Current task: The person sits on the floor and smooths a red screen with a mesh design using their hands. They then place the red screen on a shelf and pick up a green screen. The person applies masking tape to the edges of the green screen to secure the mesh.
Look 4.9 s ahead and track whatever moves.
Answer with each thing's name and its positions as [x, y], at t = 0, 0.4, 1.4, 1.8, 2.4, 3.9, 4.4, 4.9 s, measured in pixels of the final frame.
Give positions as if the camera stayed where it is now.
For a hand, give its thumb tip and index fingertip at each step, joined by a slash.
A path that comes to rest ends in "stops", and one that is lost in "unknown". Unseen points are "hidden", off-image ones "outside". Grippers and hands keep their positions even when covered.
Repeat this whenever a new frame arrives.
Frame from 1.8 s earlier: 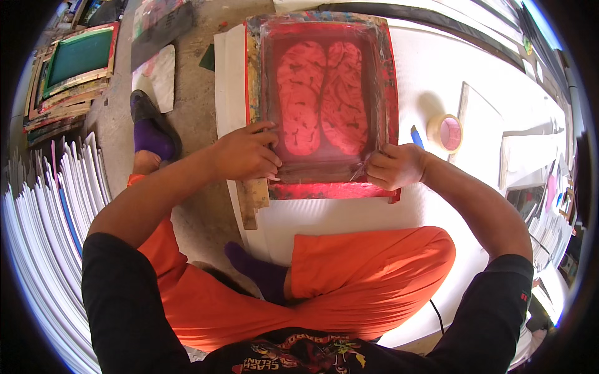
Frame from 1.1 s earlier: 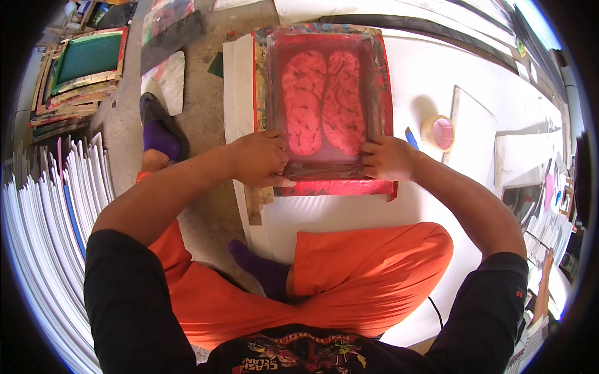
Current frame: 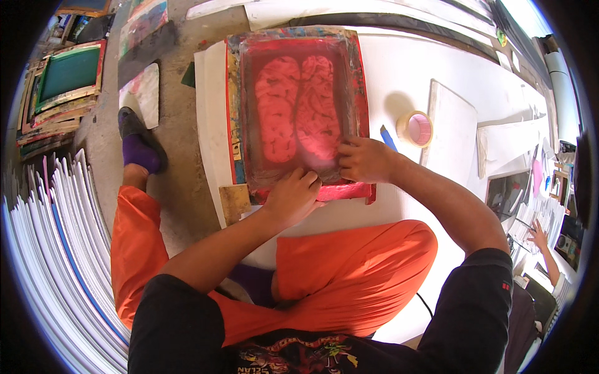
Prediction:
left hand: [319, 207]/[315, 183] [321, 206]/[316, 183] [330, 204]/[334, 174] [331, 202]/[342, 174] [338, 204]/[342, 174] [328, 190]/[328, 180] [279, 201]/[273, 176] [275, 195]/[270, 173]
right hand: [353, 173]/[354, 171] [351, 176]/[352, 173] [363, 180]/[355, 171] [363, 174]/[359, 166] [368, 169]/[366, 166] [354, 193]/[350, 179] [344, 187]/[343, 178] [338, 185]/[335, 171]

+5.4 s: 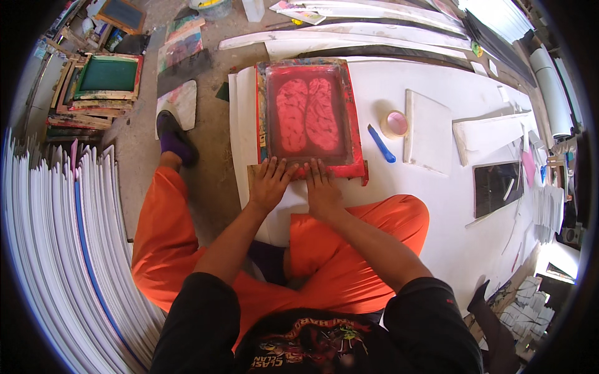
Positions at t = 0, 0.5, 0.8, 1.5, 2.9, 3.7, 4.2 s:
left hand: [285, 178]/[295, 163] [285, 181]/[282, 161] [289, 183]/[277, 163] [289, 182]/[282, 165] [273, 181]/[270, 161] [276, 176]/[272, 163] [310, 185]/[302, 162]
right hand: [313, 196]/[310, 164] [316, 180]/[318, 164] [301, 183]/[303, 164] [291, 186]/[294, 165] [274, 190]/[280, 158] [328, 168]/[329, 154] [313, 158]/[331, 167]

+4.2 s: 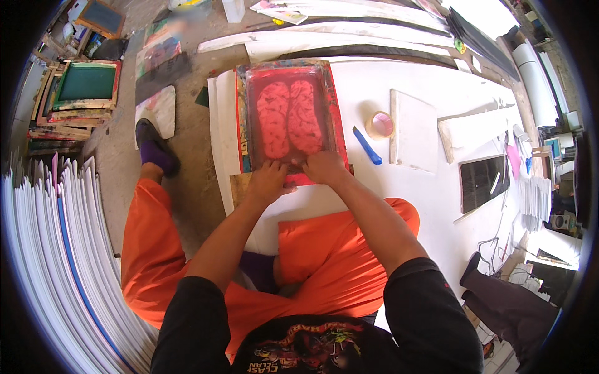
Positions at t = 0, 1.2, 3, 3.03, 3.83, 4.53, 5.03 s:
left hand: [294, 191]/[285, 168] [295, 196]/[280, 184] [269, 193]/[256, 175] [268, 193]/[255, 175] [261, 190]/[253, 171] [265, 189]/[266, 177] [269, 187]/[262, 176]
right hand: [296, 163]/[315, 170] [303, 87]/[319, 74] [309, 191]/[314, 174] [309, 190]/[315, 174] [324, 179]/[326, 169] [305, 185]/[297, 170] [293, 191]/[290, 179]

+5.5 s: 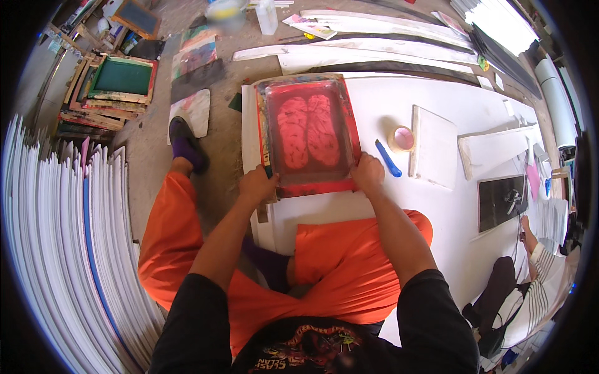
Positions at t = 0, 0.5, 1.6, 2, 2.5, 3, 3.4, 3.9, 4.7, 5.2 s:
red screen printing frame: [307, 134] [293, 134] [285, 143] [288, 154] [295, 155] [304, 158] stops
left hand: [279, 174]/[261, 175] [280, 195]/[288, 179] [337, 189]/[334, 172] [255, 144]/[237, 131] [249, 161]/[237, 156] [257, 166]/[245, 162] [263, 147]/[257, 141] [260, 149]/[258, 144] stops
right hand: [352, 168]/[362, 159] [314, 199]/[302, 191] [340, 162]/[354, 154] [341, 134]/[345, 124] [343, 147]/[345, 138] [353, 125]/[368, 117] [353, 120]/[371, 118] [362, 123]/[373, 123] [355, 108]/[372, 106] [354, 106]/[374, 109]

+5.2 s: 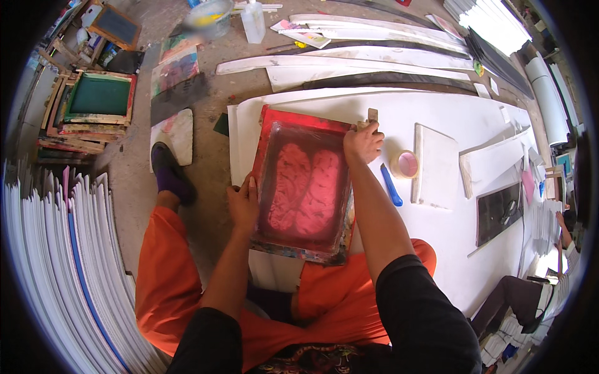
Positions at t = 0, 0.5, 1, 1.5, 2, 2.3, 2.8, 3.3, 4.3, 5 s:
left hand: [252, 181]/[248, 175] [289, 141]/[276, 119] [291, 138]/[270, 114] [284, 141]/[268, 119] [283, 135]/[268, 116] [284, 150]/[273, 128] [284, 184]/[270, 152] stops
right hand: [352, 125]/[374, 127] [323, 146]/[348, 130] [330, 140]/[347, 124] [337, 145]/[353, 129] [337, 141]/[355, 125] [333, 151]/[349, 129] [325, 162]/[340, 139] [344, 141]/[355, 124] [338, 148]/[356, 135] [358, 139]/[366, 137]

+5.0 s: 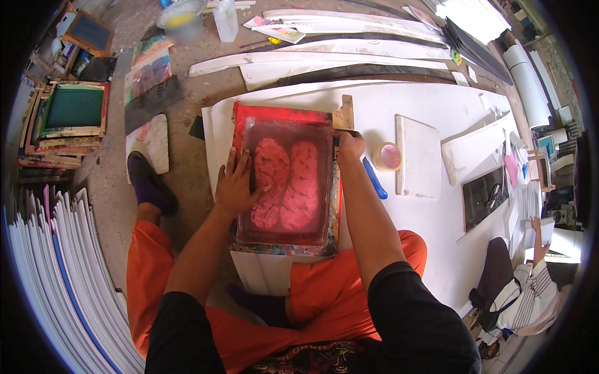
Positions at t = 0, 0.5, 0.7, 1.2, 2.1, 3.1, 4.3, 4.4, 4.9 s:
blue utility knife: [374, 179] [374, 179] [374, 179] [370, 170] [311, 122] hidden hidden hidden [352, 148]
left hand: [269, 189]/[246, 156] [262, 182]/[244, 155] [255, 179]/[241, 163] [286, 127]/[282, 114] [296, 117]/[302, 106] [302, 114]/[303, 110] [304, 107]/[298, 107] [300, 99]/[295, 101] [287, 105]/[280, 112]
right hand: [338, 134]/[346, 131] [325, 138]/[339, 134] [318, 126]/[330, 118] [371, 181]/[379, 175] [314, 131]/[315, 133] [320, 124]/[334, 111] [318, 115]/[323, 116] [319, 114]/[327, 113] [306, 112]/[323, 95]

